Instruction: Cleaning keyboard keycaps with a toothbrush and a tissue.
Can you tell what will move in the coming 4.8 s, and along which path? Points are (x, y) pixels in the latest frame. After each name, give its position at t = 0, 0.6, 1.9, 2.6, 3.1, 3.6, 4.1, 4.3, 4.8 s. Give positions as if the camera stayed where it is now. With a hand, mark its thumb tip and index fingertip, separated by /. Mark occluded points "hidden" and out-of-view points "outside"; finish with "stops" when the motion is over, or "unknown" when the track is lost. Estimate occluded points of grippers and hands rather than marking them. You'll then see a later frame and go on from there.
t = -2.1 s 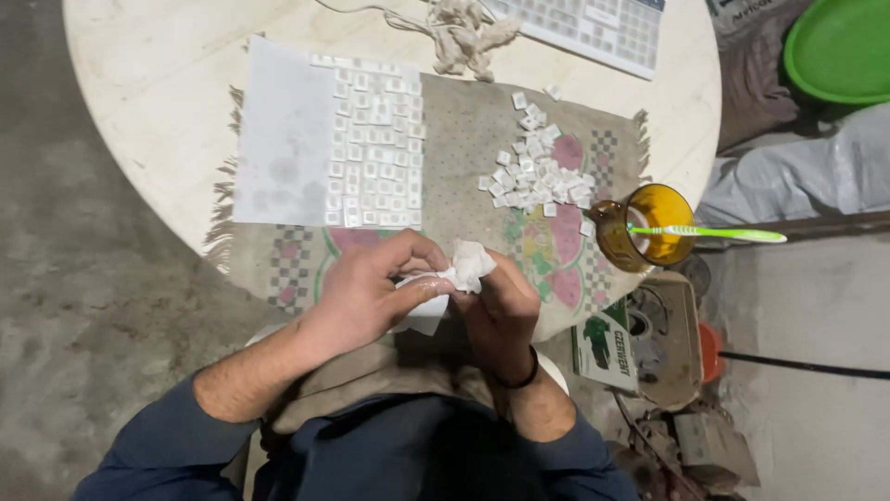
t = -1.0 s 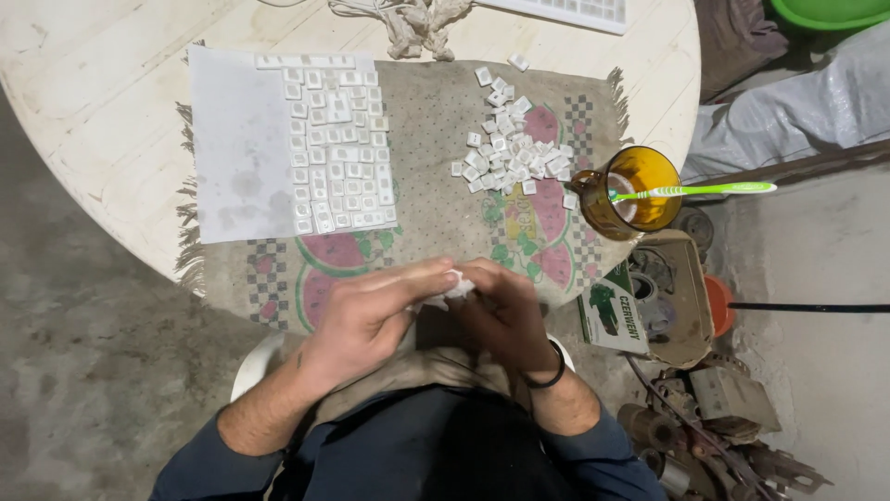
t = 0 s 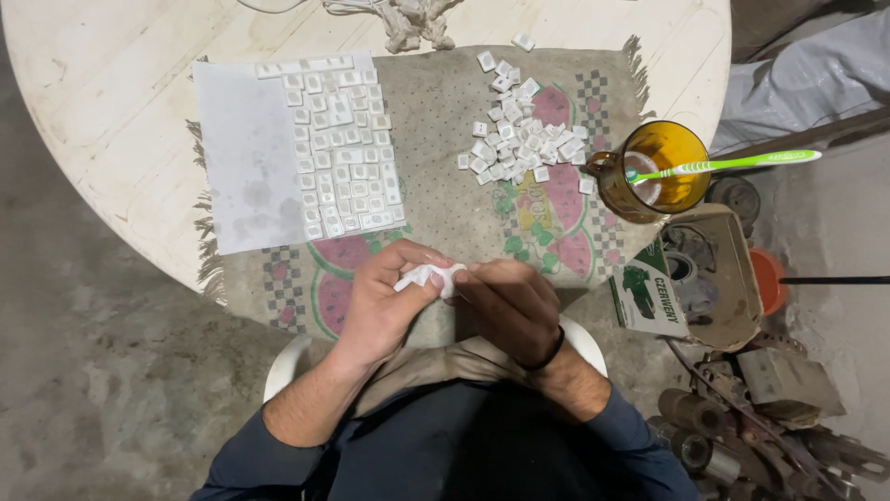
white tissue: (431, 278) (465, 287) (427, 268) (450, 266) (453, 264) (448, 270) (425, 293) (438, 291) (423, 287)
left hand: (436, 277)/(438, 267) (447, 297)/(454, 280) (390, 280)/(396, 264) (439, 276)/(436, 266) (452, 283)/(451, 265) (436, 292)/(434, 271) (441, 308)/(438, 283) (444, 307)/(443, 280) (442, 298)/(434, 276)
right hand: (457, 291)/(462, 275) (470, 290)/(473, 271) (467, 288)/(461, 252) (468, 280)/(459, 255) (461, 261)/(470, 259) (471, 284)/(475, 269) (451, 295)/(458, 289) (463, 281)/(473, 275) (456, 290)/(453, 276)

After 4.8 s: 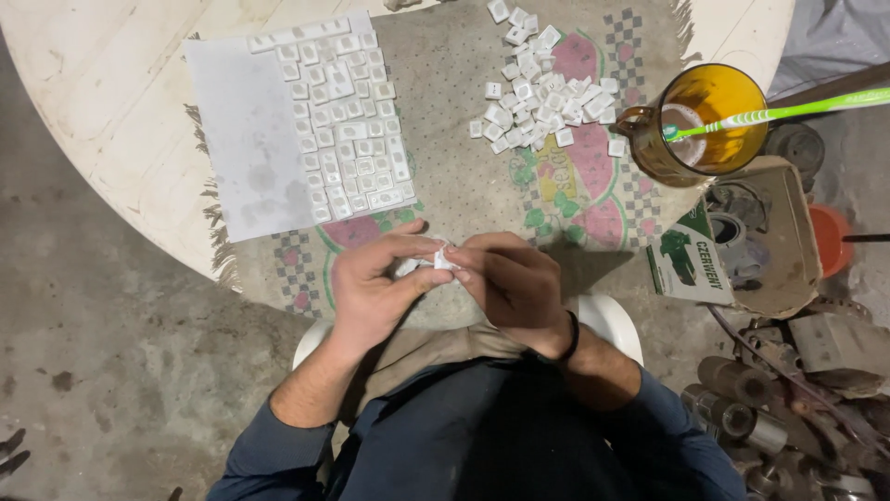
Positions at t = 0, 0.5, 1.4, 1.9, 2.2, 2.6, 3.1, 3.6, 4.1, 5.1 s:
white tissue: (424, 263) (424, 257) (433, 244) stops
white keycap: (442, 260) (438, 256) (318, 234) hidden hidden hidden hidden hidden hidden hidden
left hand: (445, 274)/(438, 251) (446, 268)/(422, 199) (343, 244)/(316, 199) (235, 72)/(236, 46) (246, 62)/(252, 35) (231, 57)/(232, 31) (256, 53)/(237, 37) (241, 48)/(221, 27) (261, 61)/(234, 43) (361, 52)/(368, 17)
right hand: (460, 265)/(454, 251) (473, 263)/(448, 253) (499, 229)/(490, 210) (504, 240)/(502, 224) (502, 242)/(496, 228) (500, 243)/(497, 227) (500, 243)/(496, 229) (500, 242)/(496, 228) (500, 243)/(496, 231) (509, 244)/(504, 228)

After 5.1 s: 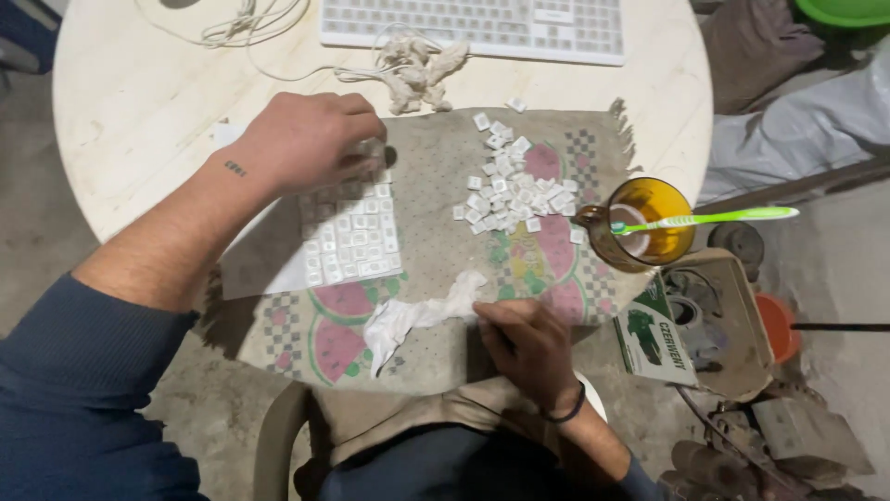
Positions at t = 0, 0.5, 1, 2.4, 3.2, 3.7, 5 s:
green toothbrush: (704, 218) (685, 226) (677, 233) (573, 333) (572, 351) (564, 365) (559, 370)
white keycap: (481, 121) (480, 147) (478, 178) (564, 305) (568, 328) (571, 326) (548, 324)
left hand: (368, 161)/(375, 137) (487, 128)/(509, 131) (473, 192)/(484, 168) (562, 319)/(567, 293) (569, 338)/(574, 317) (566, 345)/(573, 314) (546, 335)/(553, 313)
right hand: (484, 321)/(480, 306) (713, 239)/(706, 200) (722, 251)/(689, 226) (605, 365)/(611, 341) (599, 365)/(607, 347) (590, 374)/(594, 357) (588, 384)/(592, 368)

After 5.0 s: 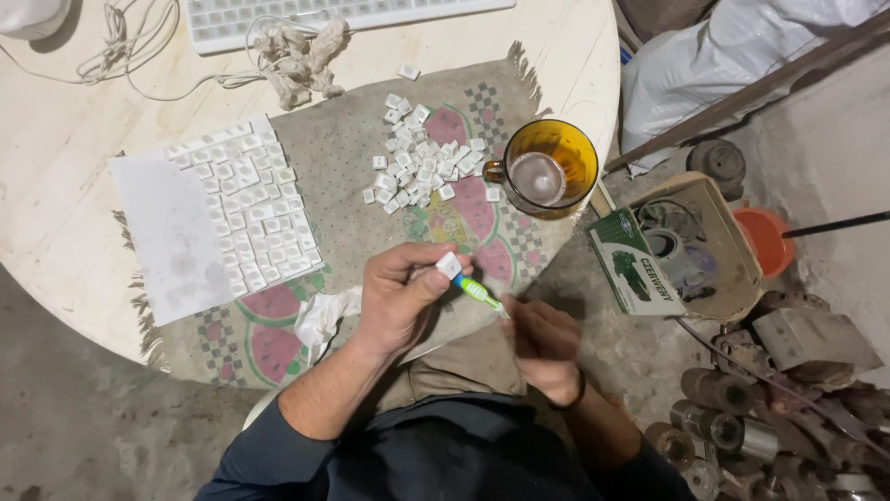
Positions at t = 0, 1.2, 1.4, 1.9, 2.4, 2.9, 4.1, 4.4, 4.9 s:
green toothbrush: (501, 309) (543, 289) (512, 287) (506, 291) (501, 293) (501, 297) (493, 301) (492, 285) (489, 291)
white keycap: (448, 264) (471, 281) (459, 262) (457, 259) (450, 262) (450, 264) (455, 261) (445, 253) (443, 261)
left hand: (443, 275)/(450, 252) (465, 293)/(472, 273) (455, 273)/(462, 255) (454, 267)/(461, 254) (449, 271)/(446, 257) (449, 277)/(448, 263) (442, 269)/(461, 253) (442, 264)/(450, 250) (437, 273)/(447, 258)
right hand: (510, 316)/(507, 299) (551, 292)/(548, 276) (525, 298)/(519, 277) (514, 303)/(512, 280) (509, 303)/(509, 282) (511, 305)/(507, 283) (500, 312)/(497, 288) (501, 296)/(499, 273) (491, 300)/(492, 279)

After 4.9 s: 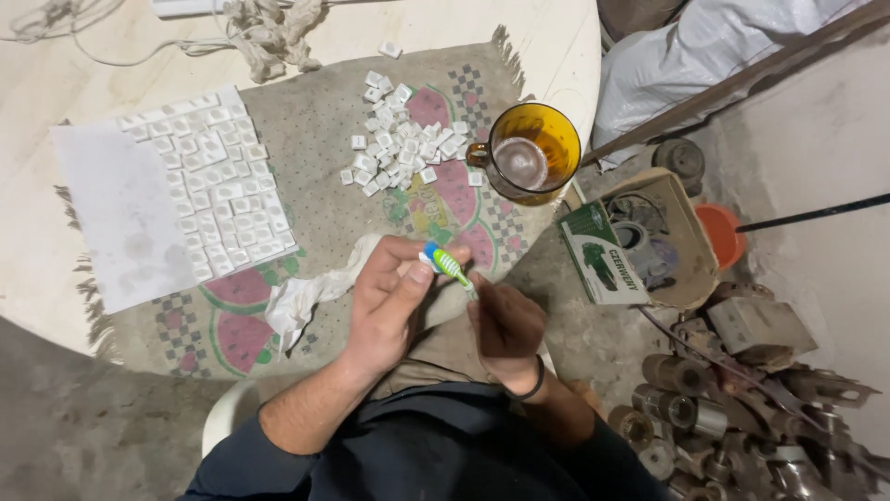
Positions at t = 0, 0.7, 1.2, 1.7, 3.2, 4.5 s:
left hand: (421, 270)/(431, 255) (410, 260)/(426, 246) (419, 258)/(441, 222) (420, 257)/(446, 240) (432, 265)/(457, 249) (410, 255)/(446, 242)
right hand: (473, 297)/(475, 275) (479, 304)/(478, 282) (475, 296)/(476, 272) (489, 308)/(485, 283) (470, 305)/(473, 279) (469, 307)/(471, 282)

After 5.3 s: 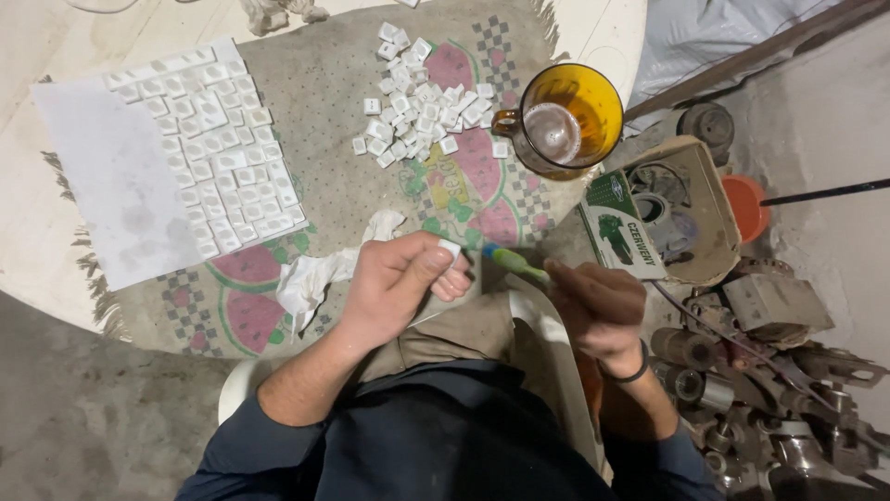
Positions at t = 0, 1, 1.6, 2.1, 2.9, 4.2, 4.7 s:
white tissue: (327, 269) (327, 269) (327, 269) (327, 269) (283, 285) (334, 272) (330, 296)
green toothbrush: (547, 278) (514, 278) (481, 270) (477, 264) (585, 148) (621, 149) (621, 149)
white keycap: (449, 249) (450, 253) (441, 232) (453, 239) hidden hidden hidden
left hand: (444, 255)/(462, 266) (449, 263)/(457, 255) (435, 239)/(443, 233) (446, 243)/(452, 242) (295, 297)/(287, 285) (347, 279)/(343, 251) (357, 290)/(364, 245)
right hand: (552, 280)/(552, 256) (524, 292)/(519, 269) (481, 281)/(486, 255) (474, 280)/(480, 254) (599, 158)/(597, 156) (370, 275)/(354, 254) (374, 277)/(368, 269)

